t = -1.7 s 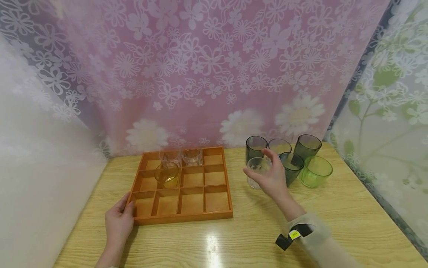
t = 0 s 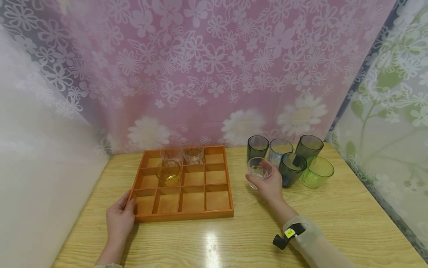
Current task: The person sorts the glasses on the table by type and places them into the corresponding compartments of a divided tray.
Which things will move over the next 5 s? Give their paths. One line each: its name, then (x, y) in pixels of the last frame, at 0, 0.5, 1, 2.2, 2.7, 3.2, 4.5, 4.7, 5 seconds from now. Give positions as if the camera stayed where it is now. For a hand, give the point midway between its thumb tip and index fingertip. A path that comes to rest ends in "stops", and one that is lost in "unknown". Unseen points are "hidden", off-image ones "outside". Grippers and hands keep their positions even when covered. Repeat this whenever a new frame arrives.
small clear glass: (258, 171) (254, 169) (243, 163) (220, 153) (215, 150) stops
right hand: (258, 168) (254, 165) (244, 160) (221, 146) (216, 143) (216, 145) (223, 145) (225, 145) (230, 147)

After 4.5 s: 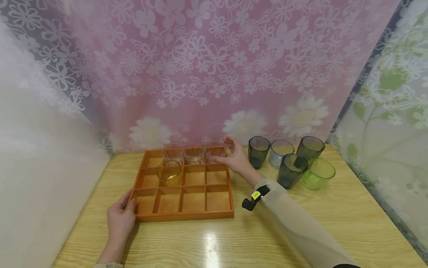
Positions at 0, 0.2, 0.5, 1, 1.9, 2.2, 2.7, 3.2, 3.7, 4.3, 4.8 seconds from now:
tall dark gray glass: (292, 170) (292, 170) (292, 170) (292, 170) (292, 170) (292, 170) (292, 170) (292, 170) (291, 170) (291, 170) (283, 169)
right hand: (224, 146) (226, 145) (231, 147) (244, 152) (282, 154) (292, 153) (297, 156) (293, 160) (288, 163) (288, 163) (280, 163)

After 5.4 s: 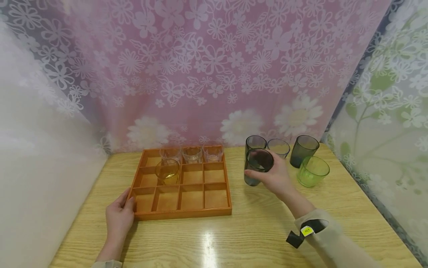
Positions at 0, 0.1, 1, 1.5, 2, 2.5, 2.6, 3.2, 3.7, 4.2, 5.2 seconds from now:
tall dark gray glass: (257, 166) (254, 166) (221, 164) (205, 167) (186, 173) (169, 182) (166, 184) (162, 191) stops
right hand: (254, 162) (250, 162) (217, 161) (200, 164) (182, 170) (165, 179) (162, 181) (158, 189) (159, 191) (165, 192) (222, 168)

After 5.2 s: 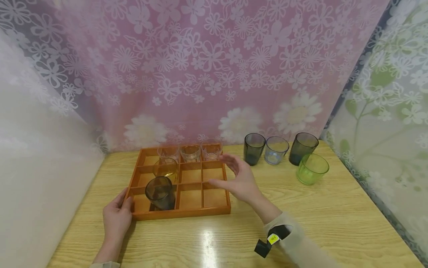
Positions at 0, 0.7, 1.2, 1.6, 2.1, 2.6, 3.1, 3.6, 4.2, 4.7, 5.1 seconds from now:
short green glass: (312, 169) (312, 169) (312, 169) (312, 169) (312, 169) (313, 169) (313, 169) (315, 166) (281, 165) (250, 165) (232, 164)
right hand: (220, 167) (262, 158) (297, 154) (314, 153) (321, 157) (315, 163) (312, 163) (310, 161) (279, 161) (248, 162) (230, 162)

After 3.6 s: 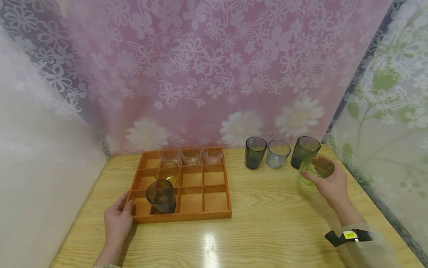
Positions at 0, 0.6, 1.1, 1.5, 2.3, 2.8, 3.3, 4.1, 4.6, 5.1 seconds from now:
short green glass: (316, 170) (282, 168) (251, 168) (232, 167) (202, 167) (193, 168) (191, 170) stops
right hand: (312, 165) (280, 164) (249, 166) (230, 165) (201, 165) (192, 165) (192, 167) (194, 169) (204, 167) (225, 162)

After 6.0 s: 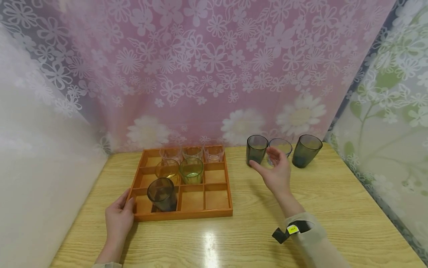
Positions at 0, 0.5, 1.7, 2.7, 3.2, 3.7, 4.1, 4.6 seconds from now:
tall dark gray glass: (256, 150) (256, 150) (252, 152) (252, 156) (243, 160) (229, 166) (215, 171) (200, 178)
right hand: (264, 154) (265, 147) (250, 145) (249, 151) (239, 156) (224, 163) (209, 169) (195, 176)

